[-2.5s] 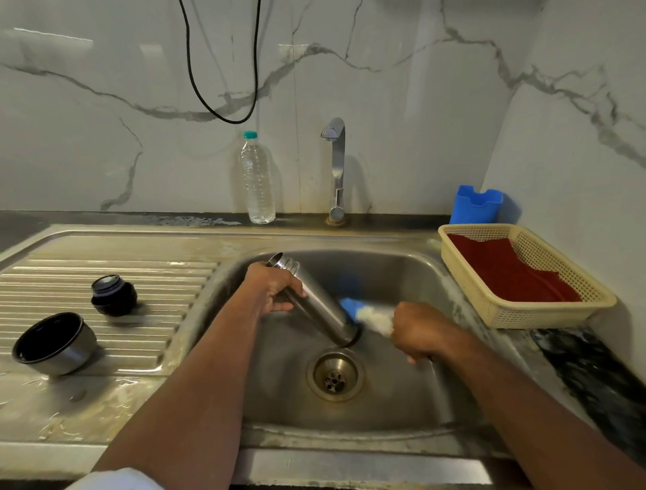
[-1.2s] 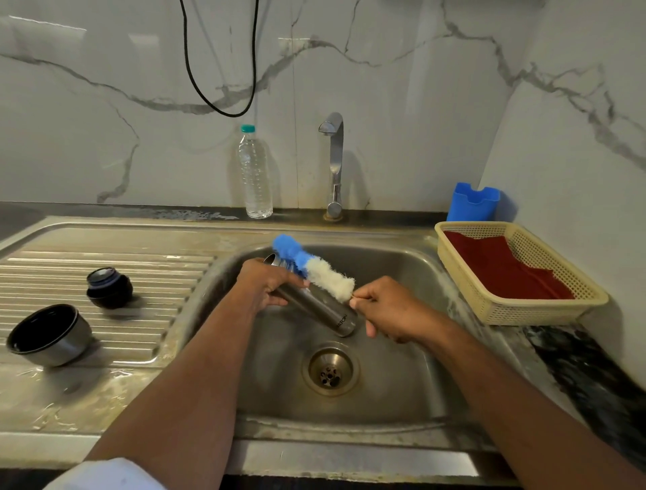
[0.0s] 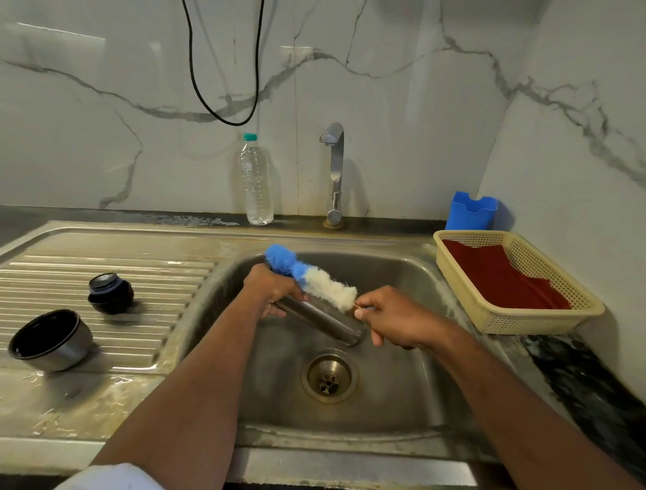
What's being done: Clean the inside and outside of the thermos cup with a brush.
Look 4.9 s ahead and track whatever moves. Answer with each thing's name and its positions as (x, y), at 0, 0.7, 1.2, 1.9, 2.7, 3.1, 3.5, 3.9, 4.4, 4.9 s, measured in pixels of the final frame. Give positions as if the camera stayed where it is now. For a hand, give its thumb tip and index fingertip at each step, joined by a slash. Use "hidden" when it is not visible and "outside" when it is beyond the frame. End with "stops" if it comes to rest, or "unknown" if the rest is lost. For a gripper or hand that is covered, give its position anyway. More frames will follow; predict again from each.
stainless steel thermos flask: (317, 310) (318, 308) (318, 308) (317, 309) (316, 303) (316, 304) (317, 306) (317, 308) (316, 313) (310, 297)
blue and white bottle brush: (323, 285) (347, 301) (346, 298) (336, 291) (335, 287) (338, 289) (357, 306) (367, 315) (349, 304) (334, 284)
left hand: (304, 299)/(290, 283) (303, 295)/(281, 277) (306, 296)/(283, 268) (311, 295)/(281, 278) (304, 306)/(283, 281) (303, 304)/(279, 285) (312, 293)/(272, 277) (306, 304)/(285, 270) (311, 294)/(279, 269) (314, 290)/(272, 271)
right hand: (360, 309)/(359, 325) (380, 325)/(378, 338) (380, 324)/(372, 332) (374, 320)/(372, 332) (371, 314)/(368, 328) (374, 316)/(368, 330) (388, 325)/(384, 334) (395, 332)/(393, 341) (380, 323)/(373, 332) (369, 312)/(361, 325)

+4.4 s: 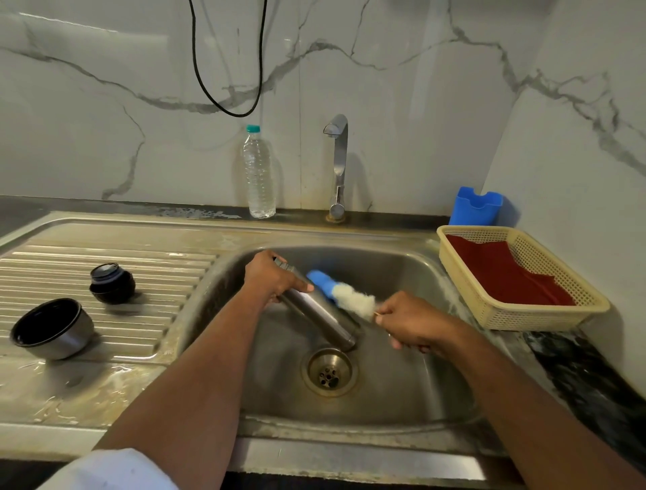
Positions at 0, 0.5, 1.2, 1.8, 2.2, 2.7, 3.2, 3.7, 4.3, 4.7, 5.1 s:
stainless steel thermos flask: (317, 307) (312, 291) (314, 298) (307, 281) (304, 314) (306, 313) (305, 310) (314, 312) (308, 306) (312, 307) (307, 308)
blue and white bottle brush: (350, 298) (336, 278) (340, 284) (328, 219) (335, 239) (326, 248) (327, 244) (341, 239) (341, 236) (337, 240) (330, 245)
left hand: (313, 288)/(281, 263) (316, 283)/(274, 265) (313, 288)/(287, 270) (319, 238)/(314, 239) (346, 288)/(323, 271) (331, 289)/(318, 272) (337, 294)/(315, 272) (330, 299)/(322, 280) (342, 298)/(321, 276) (334, 294)/(323, 277) (338, 298)/(318, 276)
right hand: (381, 317)/(375, 326) (370, 306)/(362, 319) (375, 310)/(368, 322) (370, 267)/(359, 276) (373, 279)/(369, 290) (369, 285)/(369, 301) (369, 279)/(368, 296) (374, 276)/(371, 295) (374, 273)/(369, 287) stops

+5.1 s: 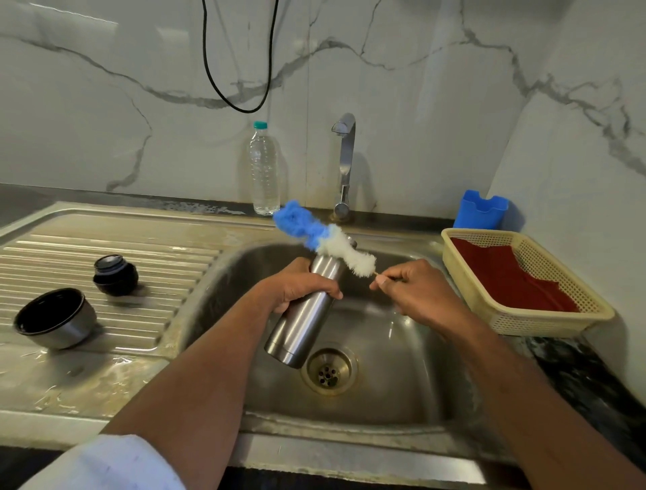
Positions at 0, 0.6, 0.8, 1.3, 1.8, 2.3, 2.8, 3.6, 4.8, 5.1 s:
stainless steel thermos flask: (309, 306) (312, 302) (312, 301) (310, 305) (316, 303) (309, 303) (317, 299) (314, 302) (316, 298) (320, 297)
blue and white bottle brush: (334, 243) (338, 245) (342, 244) (351, 235) (344, 241) (337, 248) (358, 229) (342, 240) (354, 236) (341, 239)
left hand: (340, 297)/(320, 274) (340, 288)/(322, 272) (341, 294)/(328, 275) (339, 302)/(321, 280) (343, 302)/(328, 280) (337, 301)/(320, 279) (342, 302)/(327, 278) (340, 303)/(325, 278) (342, 307)/(329, 286) (343, 303)/(329, 277)
right hand: (379, 274)/(370, 284) (381, 277)/(372, 285) (383, 274)/(373, 278) (386, 271)/(377, 281) (381, 277)/(372, 287) (378, 279)/(370, 289) (388, 267)/(379, 276) (379, 274)/(377, 290) (379, 277)/(380, 295) (372, 279)/(372, 294)

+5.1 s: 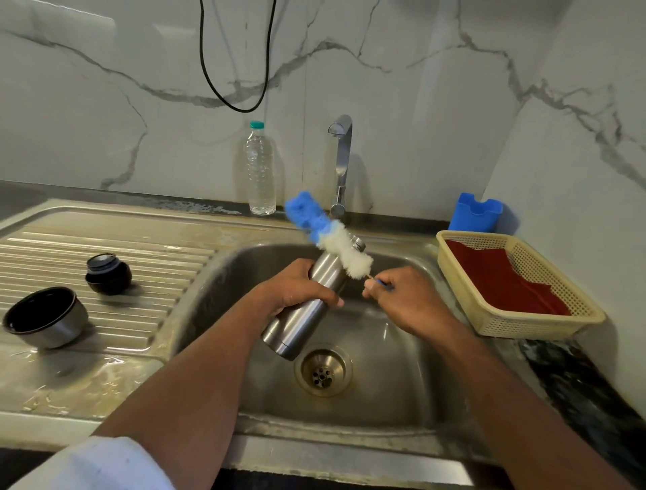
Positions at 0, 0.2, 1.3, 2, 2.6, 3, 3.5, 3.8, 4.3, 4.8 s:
stainless steel thermos flask: (315, 298) (314, 298) (317, 297) (319, 303) (311, 283) (296, 279) (288, 275) stops
blue and white bottle brush: (336, 239) (346, 236) (358, 232) (347, 240) (352, 207) (310, 225) (303, 233) (294, 243) (297, 237) (293, 237)
left hand: (338, 304)/(325, 278) (337, 299)/(329, 283) (343, 302)/(329, 282) (340, 305)/(331, 283) (334, 261)/(320, 264) (290, 255)/(300, 273) (279, 260)/(290, 273) (276, 257)/(289, 269) stops
right hand: (367, 280)/(367, 295) (372, 279)/(370, 295) (379, 273)/(375, 291) (374, 277)/(373, 298) (382, 254)/(382, 286) (368, 258)/(382, 292) (349, 272)/(368, 307) (344, 275)/(368, 311) (346, 272)/(363, 307) (343, 273)/(361, 308)

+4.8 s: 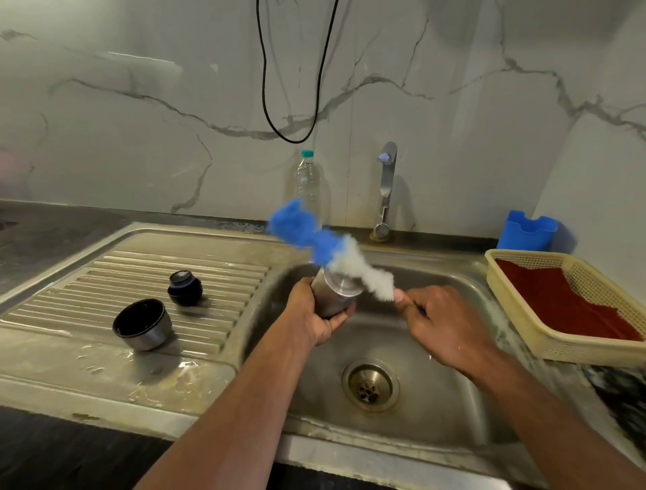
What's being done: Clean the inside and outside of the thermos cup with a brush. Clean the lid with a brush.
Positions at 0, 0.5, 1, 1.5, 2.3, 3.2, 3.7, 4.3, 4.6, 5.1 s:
stainless steel thermos flask: (335, 291) (321, 295) (313, 283) (318, 290) (319, 290) (350, 314) (331, 330) (327, 339) stops
blue and white bottle brush: (345, 257) (338, 275) (351, 250) (342, 261) (343, 257) (389, 235) (382, 240) (381, 241) (377, 243) (374, 240)
black thermos stopper lid: (185, 288) (185, 288) (185, 288) (185, 288) (185, 288) (185, 288) (185, 288) (185, 288) (179, 294) (226, 255)
left hand: (324, 278)/(336, 284) (317, 267)/(333, 284) (317, 268)/(335, 285) (322, 266)/(338, 278) (326, 260)/(341, 271) (352, 293)/(320, 266) (335, 319)/(308, 282) (316, 300)/(288, 256) (227, 283)/(198, 253) (236, 251)/(220, 236)
right hand: (393, 291)/(411, 325) (392, 295)/(417, 329) (400, 289)/(420, 324) (394, 291)/(419, 325) (399, 286)/(422, 326) (430, 271)/(442, 311) (422, 275)/(437, 318) (419, 277)/(433, 319) (417, 279)/(433, 322) (414, 278)/(415, 315)

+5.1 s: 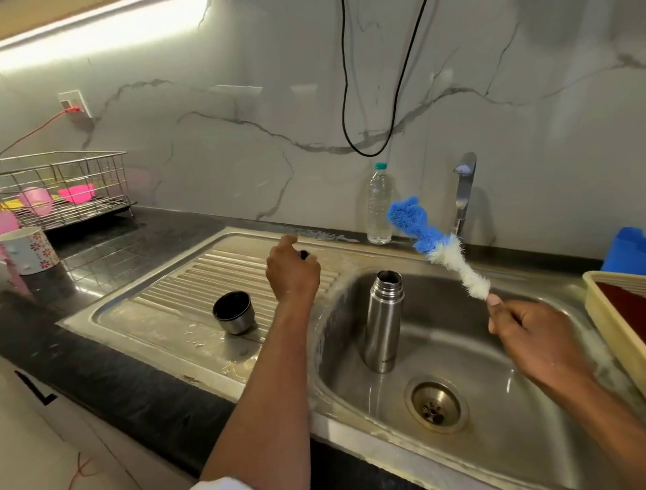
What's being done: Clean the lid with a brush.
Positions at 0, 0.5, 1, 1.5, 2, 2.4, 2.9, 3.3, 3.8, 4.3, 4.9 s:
blue and white bottle brush: (446, 253) (437, 245) (429, 251) (436, 248) (441, 244) (443, 249) (438, 248) (446, 245) (446, 256) (441, 257) (431, 252)
black thermos stopper lid: (302, 259) (418, 265) (417, 268) (413, 262) (418, 259) (414, 260) (411, 258) (416, 257) (415, 256) (410, 261) (406, 264)
left hand: (310, 256)/(297, 242) (405, 250)/(421, 246) (408, 251)/(422, 247) (402, 247)/(415, 247) (406, 239)/(421, 241) (400, 245)/(421, 245) (405, 241)/(420, 236) (407, 241)/(424, 240) (395, 246)/(419, 242) (392, 240)/(416, 240) (390, 231)/(413, 243)
right hand: (489, 295)/(489, 334) (473, 296)/(473, 321) (473, 296)/(479, 329) (476, 295)/(479, 328) (472, 294)/(477, 329) (473, 294)/(474, 330) (466, 297)/(470, 333) (474, 293)/(480, 331) (475, 297)/(478, 334) (470, 299)/(480, 337) (464, 302)/(478, 339)

